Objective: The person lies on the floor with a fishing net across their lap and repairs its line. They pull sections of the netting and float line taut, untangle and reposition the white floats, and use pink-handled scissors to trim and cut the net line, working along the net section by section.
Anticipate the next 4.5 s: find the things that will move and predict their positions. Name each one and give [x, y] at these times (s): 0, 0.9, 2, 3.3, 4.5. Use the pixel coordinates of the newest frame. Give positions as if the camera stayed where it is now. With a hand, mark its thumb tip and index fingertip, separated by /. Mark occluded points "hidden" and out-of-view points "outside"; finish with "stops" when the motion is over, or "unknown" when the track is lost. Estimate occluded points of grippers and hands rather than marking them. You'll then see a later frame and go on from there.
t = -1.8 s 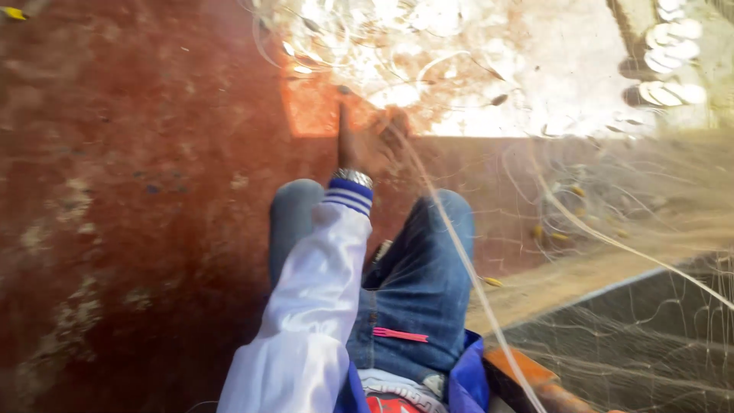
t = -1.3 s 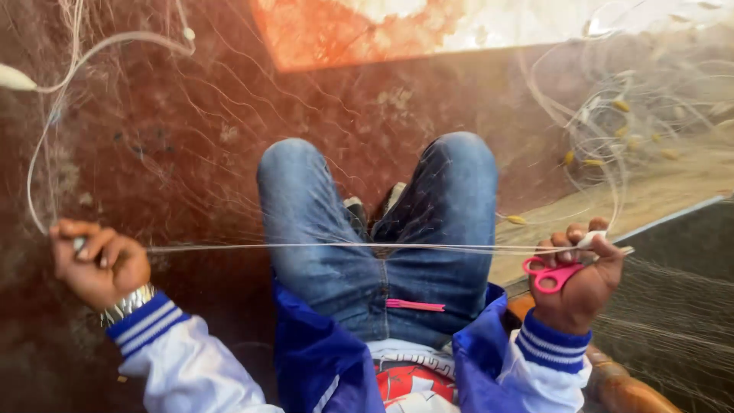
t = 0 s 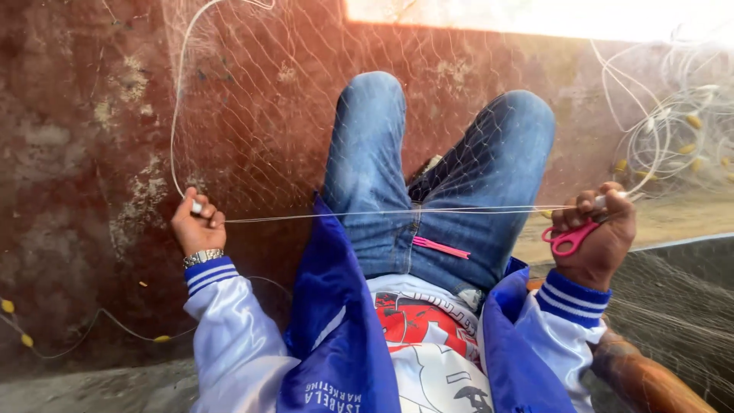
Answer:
fishing net with white float line: [396, 201] [402, 204] [419, 163] [503, 179] [567, 132]
pink-handled scissors: [579, 234] [587, 252] [637, 252] [518, 316] [611, 271]
left hand: [188, 198]/[190, 189] [191, 190]/[191, 185] [222, 154]/[230, 149] [387, 4]/outside [371, 28]/[396, 46]
right hand: [612, 194]/[612, 189] [619, 211]/[617, 204] [700, 218]/[718, 201] [545, 290]/[524, 261] [713, 238]/[669, 212]

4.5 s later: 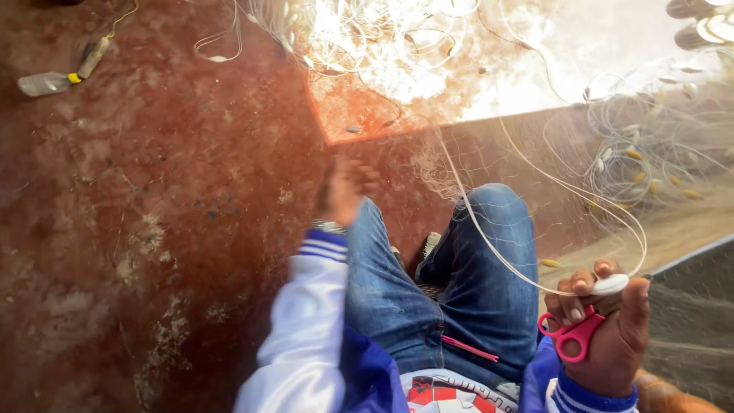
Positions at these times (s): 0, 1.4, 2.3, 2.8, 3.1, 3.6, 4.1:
fishing net with white float line: [505, 218] [412, 275] [430, 274] [426, 272] [434, 268] [433, 275] [441, 261]
pink-handled scissors: [579, 330] [567, 299] [573, 293] [568, 304] [565, 311] [578, 295] [586, 300]
left hand: [338, 156]/[361, 163] [218, 286]/[227, 286] [244, 277]/[243, 276] [236, 283]/[242, 280] [227, 292]/[225, 294] [225, 300]/[220, 294] [237, 291]/[240, 288]
right hand: [644, 287]/[606, 269] [599, 267]/[593, 262] [623, 260]/[606, 253] [526, 260]/[582, 232] [575, 255]/[597, 234] [596, 263]/[611, 252] [610, 258]/[615, 263]

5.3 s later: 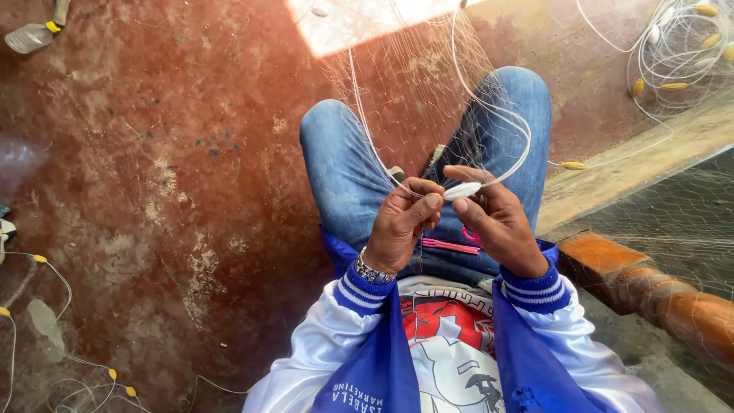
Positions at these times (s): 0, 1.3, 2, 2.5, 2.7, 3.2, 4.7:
fishing net with white float line: [442, 143] [400, 168] [343, 146] [372, 160] [369, 167] [401, 175] [425, 132]
pink-handled scissors: [471, 234] [562, 201] [437, 254] [456, 211] [495, 221] [538, 215] [582, 210]
left hand: [436, 198]/[438, 190] [198, 187]/[198, 187] [341, 297]/[327, 266] [275, 301]/[264, 280] [172, 240]/[173, 237] [191, 196]/[224, 175] [327, 197]/[323, 184]
right hand: [455, 203]/[447, 170] [680, 169]/[634, 169] [465, 168]/[399, 177] [510, 126]/[489, 114] [554, 149]/[534, 135] [613, 149]/[589, 133] [681, 162]/[669, 142]

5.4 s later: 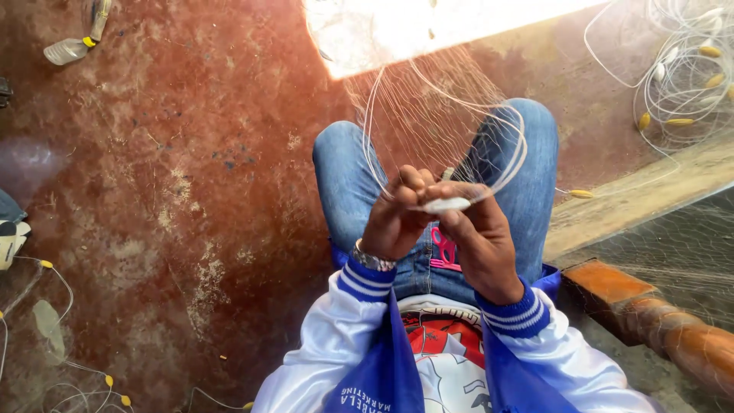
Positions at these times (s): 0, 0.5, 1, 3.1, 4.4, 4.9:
fishing net with white float line: [445, 149] [414, 191] [422, 176] [367, 122] [420, 171] [428, 177]
pink-handled scissors: [445, 243] [547, 264] [580, 204] [613, 168] [573, 204] [591, 205]
left hand: [410, 189]/[417, 187] [223, 140]/[237, 138] [213, 212]/[218, 222] [234, 209]/[242, 202] [223, 199]/[230, 195] [247, 210]/[253, 206]
right hand: [445, 214]/[444, 185] [672, 244]/[648, 225] [667, 151]/[667, 129] [700, 124]/[695, 106] [695, 166]/[667, 152] [699, 163]/[679, 153]

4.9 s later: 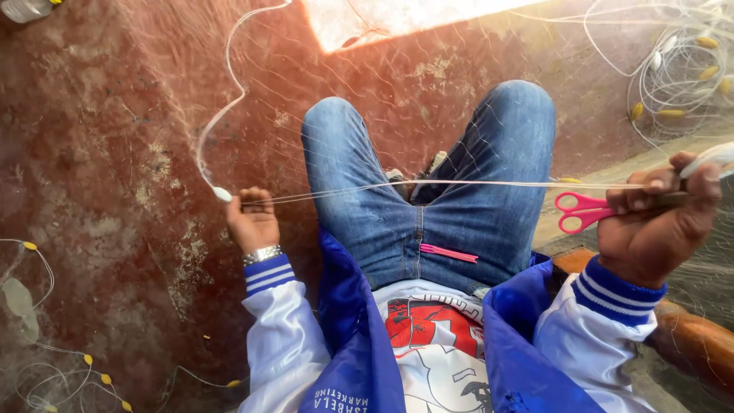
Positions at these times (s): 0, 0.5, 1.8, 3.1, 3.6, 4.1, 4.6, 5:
fishing net with white float line: [430, 172] [422, 160] [431, 177] [388, 201] [397, 190] [398, 195] [402, 189] [399, 185]
pink-handled scissors: [596, 209] hidden [628, 201] [571, 270] [607, 210] [609, 208] [594, 201] [572, 203]
left hand: [235, 197]/[242, 193] [203, 206]/[219, 193] [217, 215]/[223, 219] [203, 150]/[203, 138] [189, 205]/[199, 203] [209, 178]/[238, 172] [221, 186]/[222, 189] [217, 203]/[212, 199]
right hand: [712, 173]/[690, 160] [603, 138]/[698, 113] [699, 128]/[677, 117] outside/[695, 259] [713, 194]/[718, 187] [725, 197]/[732, 184] [692, 187]/[694, 169] [649, 159]/[656, 150]

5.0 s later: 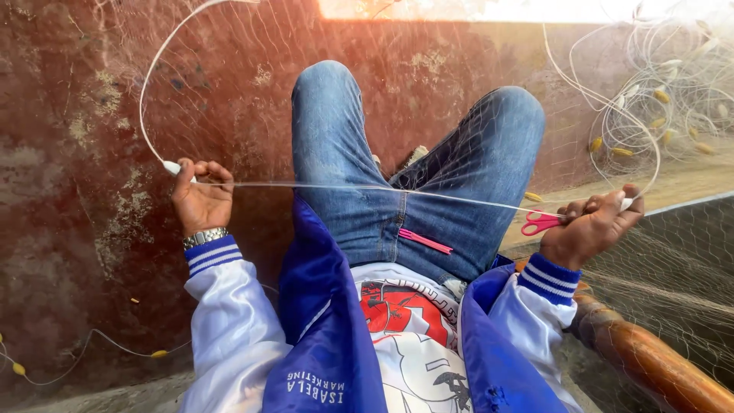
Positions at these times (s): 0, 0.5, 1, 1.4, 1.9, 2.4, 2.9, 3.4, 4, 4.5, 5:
fishing net with white float line: [396, 178] [380, 178] [394, 187] [398, 189] [391, 181] [407, 165] [376, 160] [416, 166] [367, 164] [387, 164] [472, 160]
pink-handled scissors: [550, 221] [552, 222] [553, 222] [558, 220] [561, 220] [544, 224] [482, 249] [456, 228] [431, 254] [450, 222] [457, 268]
left hand: [190, 165]/[185, 161] [165, 173]/[174, 164] [163, 176]/[169, 173] [176, 170]/[185, 171] [191, 178]/[194, 173] [249, 178]/[247, 172] [344, 190]/[335, 181] [342, 198]/[337, 201] [300, 200]/[301, 199] [245, 186]/[245, 189] [356, 138]/[392, 141]
right hand: [625, 190]/[632, 184] [528, 171]/[608, 157] [604, 190]/[643, 182] [643, 193]/[643, 188] [642, 202]/[620, 212] [624, 195]/[616, 165] [505, 205]/[473, 200] [519, 169]/[501, 166] [466, 184]/[416, 177] [511, 159]/[493, 147] [513, 218]/[495, 208]

